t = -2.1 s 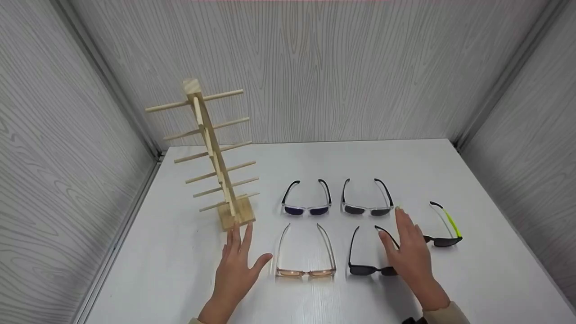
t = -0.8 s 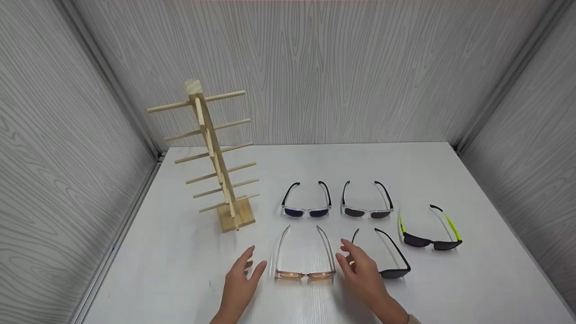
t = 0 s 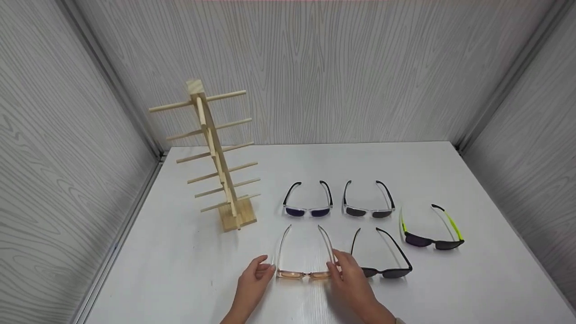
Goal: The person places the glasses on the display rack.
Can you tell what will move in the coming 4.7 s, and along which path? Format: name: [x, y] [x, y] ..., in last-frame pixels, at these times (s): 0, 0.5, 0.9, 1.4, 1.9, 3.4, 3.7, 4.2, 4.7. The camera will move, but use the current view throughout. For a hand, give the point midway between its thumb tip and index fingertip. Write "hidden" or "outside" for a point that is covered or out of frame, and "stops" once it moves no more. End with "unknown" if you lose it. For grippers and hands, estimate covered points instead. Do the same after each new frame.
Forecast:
peach translucent glasses: [306, 274] [306, 274] [306, 273] [300, 269] [294, 264] [270, 250] [264, 248] [253, 242] [249, 235]
left hand: [268, 256] [274, 258] [277, 261] [271, 257] [262, 253] [235, 246] [230, 243] [219, 239] [215, 233]
right hand: [325, 252] [325, 257] [324, 259] [318, 256] [311, 252] [287, 231] [280, 228] [271, 223] [265, 216]

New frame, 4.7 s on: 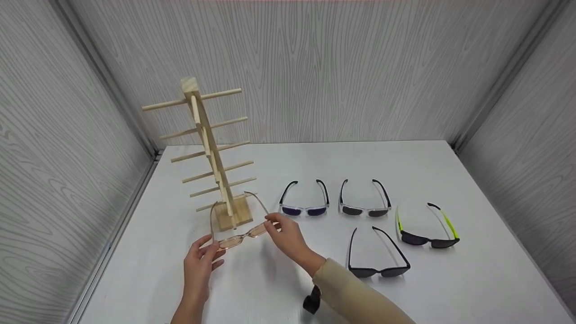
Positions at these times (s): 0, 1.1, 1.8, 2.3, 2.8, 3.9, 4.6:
peach translucent glasses: [245, 235] [233, 226] stops
left hand: [211, 232] [200, 222] [202, 221] [200, 226] [197, 230] [225, 228] [242, 231]
right hand: [261, 215] [251, 208] [251, 208] [257, 208] [267, 208] [296, 207] [317, 210]

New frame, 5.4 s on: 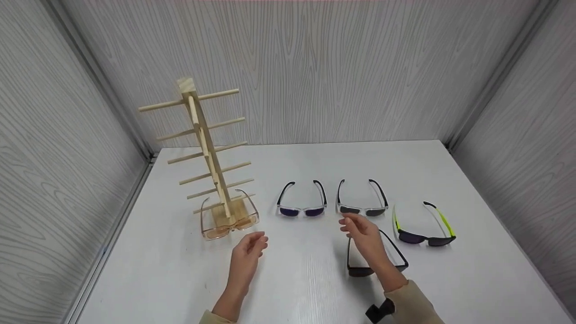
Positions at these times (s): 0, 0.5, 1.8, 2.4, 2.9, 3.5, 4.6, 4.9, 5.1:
left hand: [260, 229] [272, 229] [311, 235] [327, 244] [338, 251] [345, 256] stops
right hand: [340, 213] [359, 215] [400, 230] [417, 245] [416, 255] [409, 258] [402, 257] [400, 256] [399, 254]

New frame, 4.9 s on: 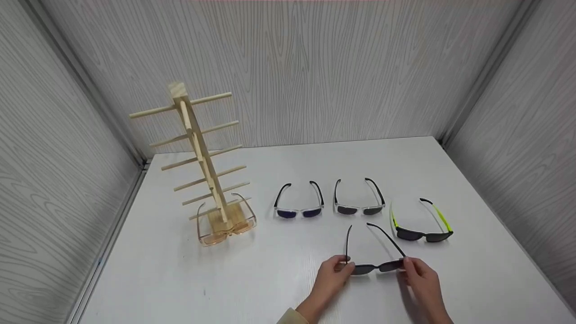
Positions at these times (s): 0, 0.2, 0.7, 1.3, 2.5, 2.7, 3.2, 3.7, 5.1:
all-black sunglasses: [376, 266] [376, 265] [371, 263] [361, 258] [337, 252] [334, 250] [324, 246] [316, 243] [287, 238]
left hand: [348, 256] [347, 255] [343, 251] [332, 246] [308, 241] [304, 239] [295, 237] [286, 235] [255, 235]
right hand: [399, 253] [398, 251] [394, 248] [384, 243] [358, 237] [355, 234] [345, 229] [336, 226] [308, 217]

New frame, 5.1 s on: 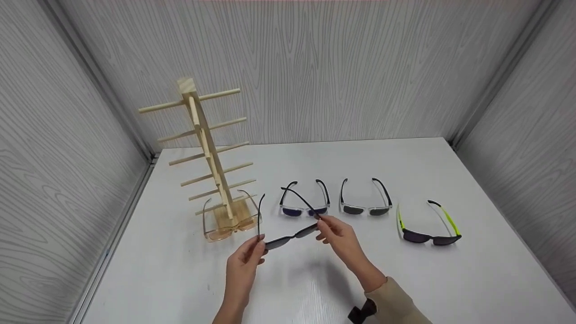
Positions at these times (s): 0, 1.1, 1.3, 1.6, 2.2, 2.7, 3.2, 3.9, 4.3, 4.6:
all-black sunglasses: [292, 237] [267, 231] [262, 230] [257, 228] [245, 225] [237, 221] [232, 215] stops
left hand: [261, 232] [234, 232] [229, 233] [222, 231] [209, 226] [203, 220] [198, 214] stops
right hand: [314, 216] [286, 207] [281, 205] [275, 204] [265, 201] [257, 197] [252, 193] [253, 195] stops

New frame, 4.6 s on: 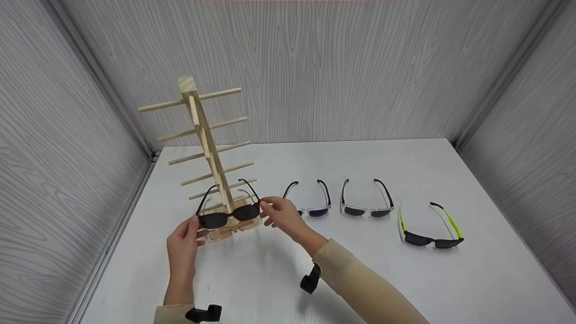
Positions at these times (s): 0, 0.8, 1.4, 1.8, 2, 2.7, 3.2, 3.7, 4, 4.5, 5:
left hand: [195, 211] [193, 222] [206, 231] [214, 236] [221, 238] [243, 241] [257, 235] [268, 228] [269, 223] [273, 215] [277, 213]
right hand: [256, 198] [270, 205] [282, 218] [288, 224] [293, 226] [306, 231] [316, 229] [325, 224] [330, 219] [333, 211] [331, 208]

